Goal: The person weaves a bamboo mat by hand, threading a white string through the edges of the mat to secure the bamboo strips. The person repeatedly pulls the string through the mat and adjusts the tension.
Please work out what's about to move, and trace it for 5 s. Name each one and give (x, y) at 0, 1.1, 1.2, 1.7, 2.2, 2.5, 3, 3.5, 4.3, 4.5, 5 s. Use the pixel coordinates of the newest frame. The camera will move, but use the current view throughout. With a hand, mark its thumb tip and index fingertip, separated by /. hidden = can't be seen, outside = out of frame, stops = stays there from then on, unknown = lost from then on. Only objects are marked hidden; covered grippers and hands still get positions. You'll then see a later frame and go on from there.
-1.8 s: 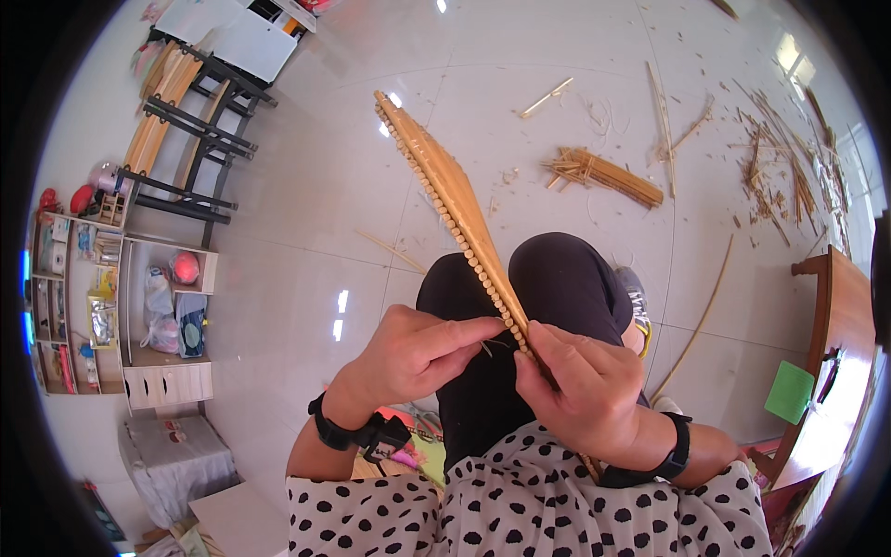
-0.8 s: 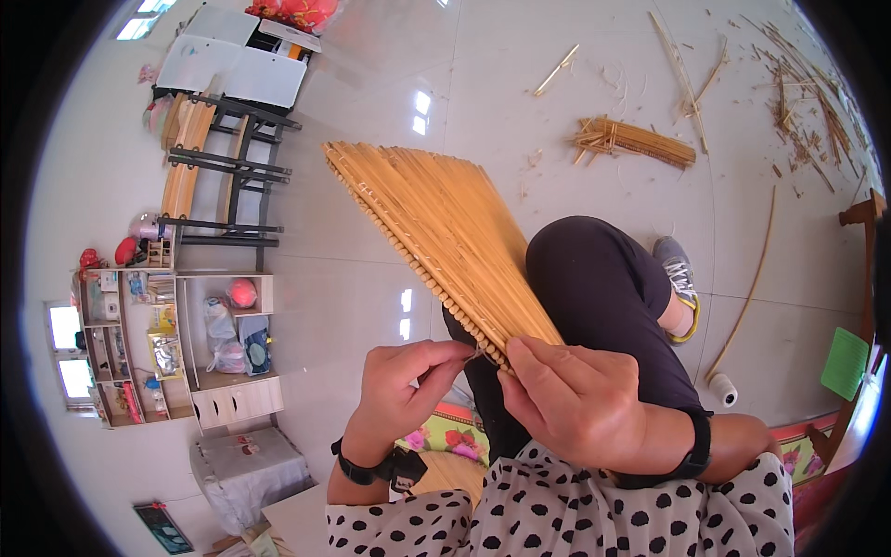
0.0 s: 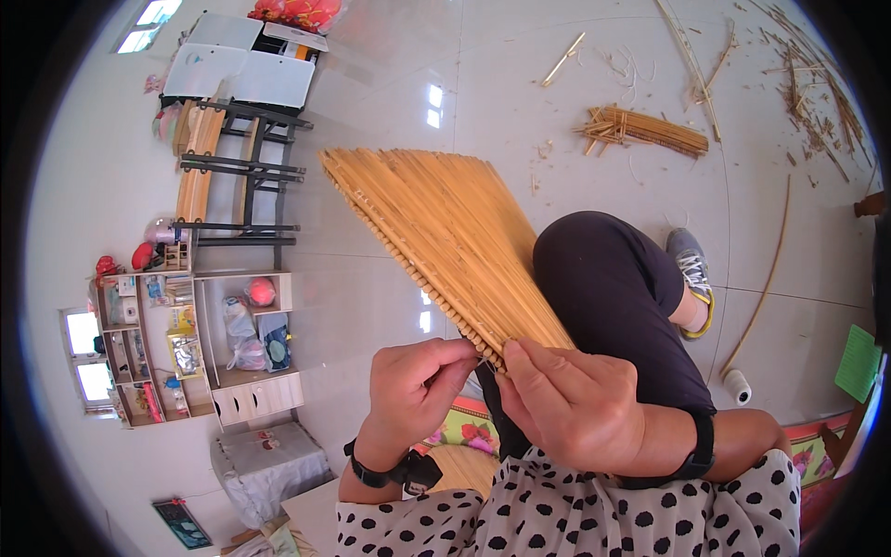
bamboo mat: (452, 248) (452, 245) (451, 246) (403, 297) (495, 197) (568, 139) (555, 255) (551, 247) (523, 244) (521, 244) (487, 246)
white string: (484, 362) (482, 350) (489, 343) (538, 339) (582, 334) (604, 331) hidden hidden (498, 472) (429, 391) (587, 383)
metal sewing needle: (482, 358) (543, 303) (546, 303) (569, 300) (591, 298) (601, 297) (621, 332) (643, 377) (417, 400) (280, 407) (364, 401)
left hand: (469, 358)/(472, 350) (452, 334)/(440, 307) (412, 302)/(403, 270) (378, 271)/(372, 274) (472, 283)/(457, 260) (611, 351)/(577, 298) (614, 390)/(607, 362) (637, 379)/(628, 387) (433, 422)/(432, 411) (268, 410)/(258, 398) (580, 386)/(574, 377)
right hand: (525, 391)/(517, 345) (520, 357)/(520, 335) (519, 357)/(520, 339) (536, 402)/(520, 400) (542, 211)/(558, 201) (616, 229)/(637, 244) (640, 278)/(655, 285) (633, 293)/(661, 303) (593, 312)/(624, 305) (583, 313)/(626, 311) (568, 331)/(596, 318)

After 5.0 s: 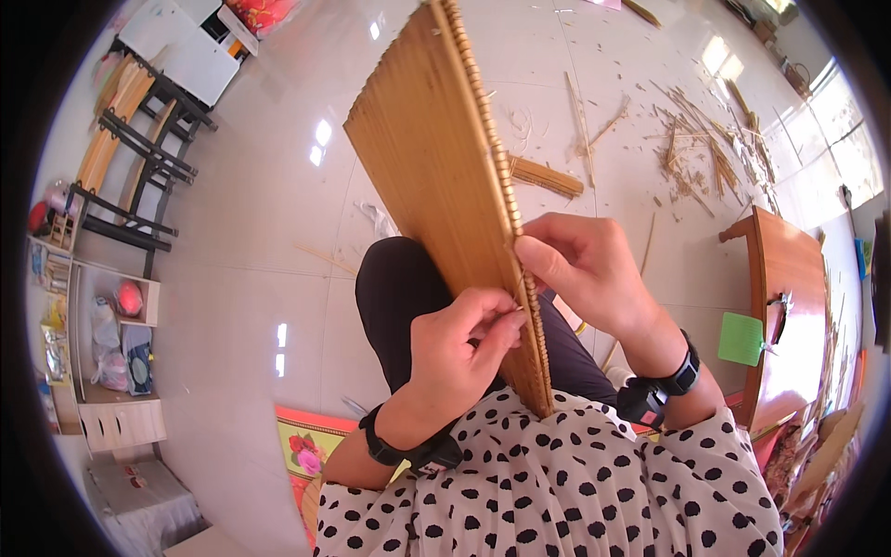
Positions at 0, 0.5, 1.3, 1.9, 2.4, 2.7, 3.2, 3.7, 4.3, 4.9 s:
bamboo mat: (448, 188) (416, 207) (394, 210) (458, 203) (472, 197) (472, 196) (471, 197) (471, 197) (467, 200) (389, 208)
white string: (521, 312) (454, 312) (445, 363) (471, 315) (528, 304) (531, 303) (534, 302) (533, 303) (531, 305) (432, 342)
metal sewing needle: (303, 337) (432, 312) (422, 319) (414, 324) (528, 300) (528, 299) (528, 299) (528, 299) (526, 303) (426, 331)
left hand: (515, 316)/(509, 308) (435, 322)/(430, 316) (434, 362)/(412, 364) (381, 324)/(383, 314) (493, 332)/(501, 307) (493, 331)/(501, 307) (494, 341)/(499, 308) (492, 334)/(500, 309) (487, 342)/(499, 314) (399, 350)/(409, 332)
right hand: (514, 248)/(524, 255) (482, 357)/(515, 340) (475, 359)/(514, 350) (537, 317)/(542, 285) (551, 310)/(560, 283) (552, 311)/(561, 284) (553, 311)/(560, 284) (551, 312)/(560, 288) (546, 314)/(554, 287) (454, 347)/(460, 307)

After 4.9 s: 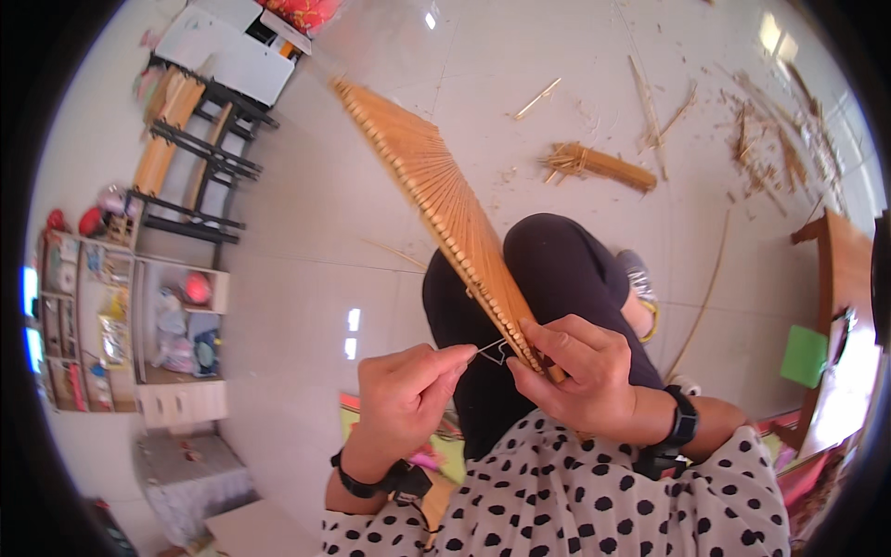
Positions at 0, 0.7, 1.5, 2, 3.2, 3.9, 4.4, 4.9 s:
white string: (494, 356) (479, 363) (480, 371) (482, 370) (489, 386) (493, 381) stops
left hand: (460, 362)/(471, 346) (449, 379)/(476, 345) (460, 384)/(472, 358) (467, 370)/(475, 350) (465, 392)/(489, 343) (473, 387)/(488, 345) (476, 377)/(486, 347) (476, 379)/(481, 351)
right hand: (517, 361)/(525, 323) (500, 382)/(504, 320) (502, 375)/(503, 317) (503, 378)/(498, 328) (509, 380)/(503, 324) stops

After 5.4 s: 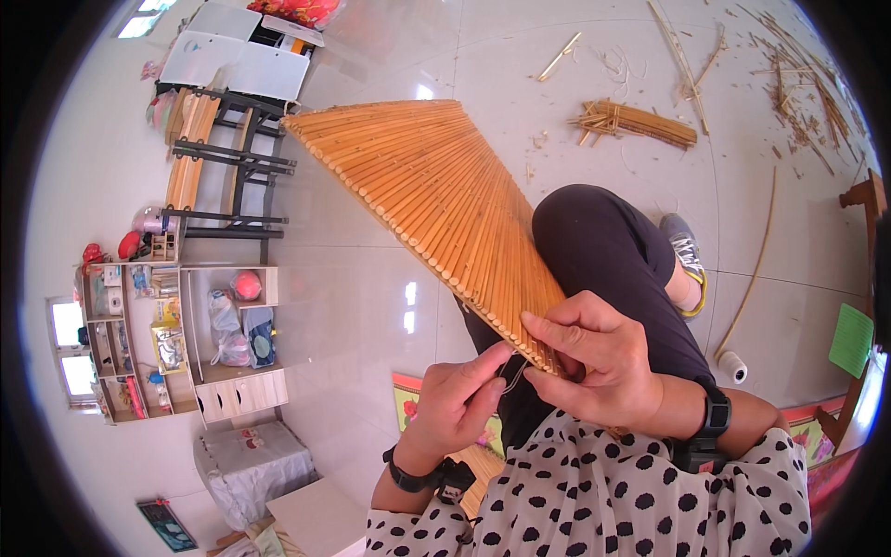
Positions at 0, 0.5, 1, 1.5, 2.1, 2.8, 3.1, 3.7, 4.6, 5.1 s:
bamboo mat: (448, 214) (446, 215) (448, 215) (450, 215) (448, 215) (448, 214) (449, 213) (427, 255) (549, 127) (562, 224)
white string: (515, 376) (514, 366) (514, 374) (511, 362) (513, 367) (519, 360) (495, 346) (456, 329) (583, 197) hidden
left hand: (497, 379)/(510, 337) (502, 361)/(504, 338) (496, 374)/(508, 335) (496, 359)/(506, 332) (492, 366)/(494, 350) (504, 346)/(487, 344) (465, 326)/(447, 320) (368, 263)/(368, 252) (604, 287)/(576, 242) (696, 403)/(656, 284)
right hand: (533, 374)/(522, 318) (533, 367)/(522, 319) (531, 369)/(521, 315) (533, 367)/(522, 311) (533, 370)/(524, 317) (536, 365)/(524, 318) (535, 359)/(524, 312) (561, 358)/(534, 358) (543, 284)/(574, 208) (645, 245)/(654, 207)

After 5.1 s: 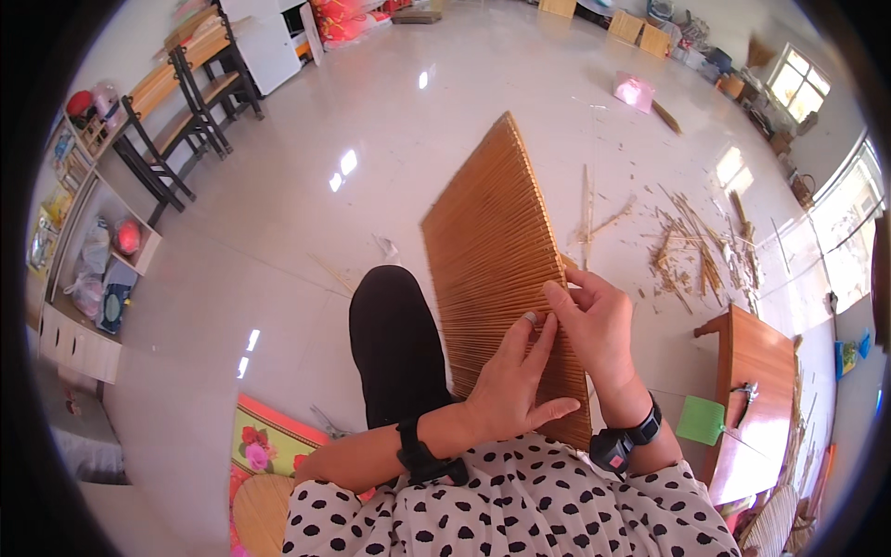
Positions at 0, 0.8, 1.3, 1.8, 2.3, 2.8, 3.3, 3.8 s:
bamboo mat: (498, 265) (520, 262) (520, 262) (522, 263) (514, 260) (510, 252) (513, 245) (508, 252)
white string: hidden hidden (589, 327) (449, 307) (576, 300) (530, 329) (555, 313) (510, 308)
metal sewing needle: hidden (585, 298) (588, 330) (582, 311) (576, 294) (515, 335) (538, 311) (468, 306)
left hand: (575, 402)/(549, 315) (576, 317)/(584, 304) (579, 343)/(585, 335) (252, 287)/(267, 287) (567, 320)/(561, 307) (506, 356)/(497, 355) (546, 354)/(535, 344) (464, 286)/(464, 275)
right hand: (549, 285)/(555, 272) (596, 300)/(593, 303) (598, 298)/(595, 303) (593, 298)/(592, 303) (586, 301)/(587, 304) (563, 305)/(569, 305) stops

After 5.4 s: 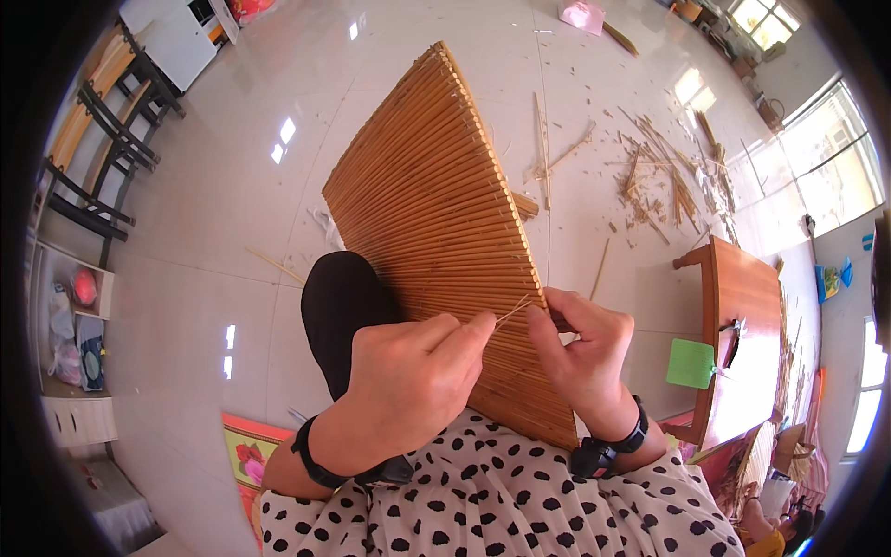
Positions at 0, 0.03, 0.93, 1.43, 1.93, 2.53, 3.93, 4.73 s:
bamboo mat: (443, 234) (442, 234) (336, 253) (336, 254) (333, 260) (332, 248) (256, 280) (491, 184)
white string: (514, 312) (513, 312) (383, 391) (384, 392) (376, 410) hidden hidden hidden
metal sewing needle: (512, 308) (512, 308) (390, 363) (382, 367) (375, 372) (449, 326) hidden hidden
left hand: (471, 341)/(488, 319) (472, 341)/(488, 320) (360, 383)/(375, 366) (356, 384)/(369, 365) (356, 385)/(362, 371) (392, 360)/(380, 351) (228, 325)/(229, 327) (462, 370)/(465, 337)
right hand: (532, 303)/(534, 297) (532, 304)/(534, 298) (413, 368)/(442, 376) (406, 374)/(434, 381) (408, 382)/(415, 368) (415, 370)/(433, 365) (402, 330)/(388, 317) (543, 293)/(537, 290)

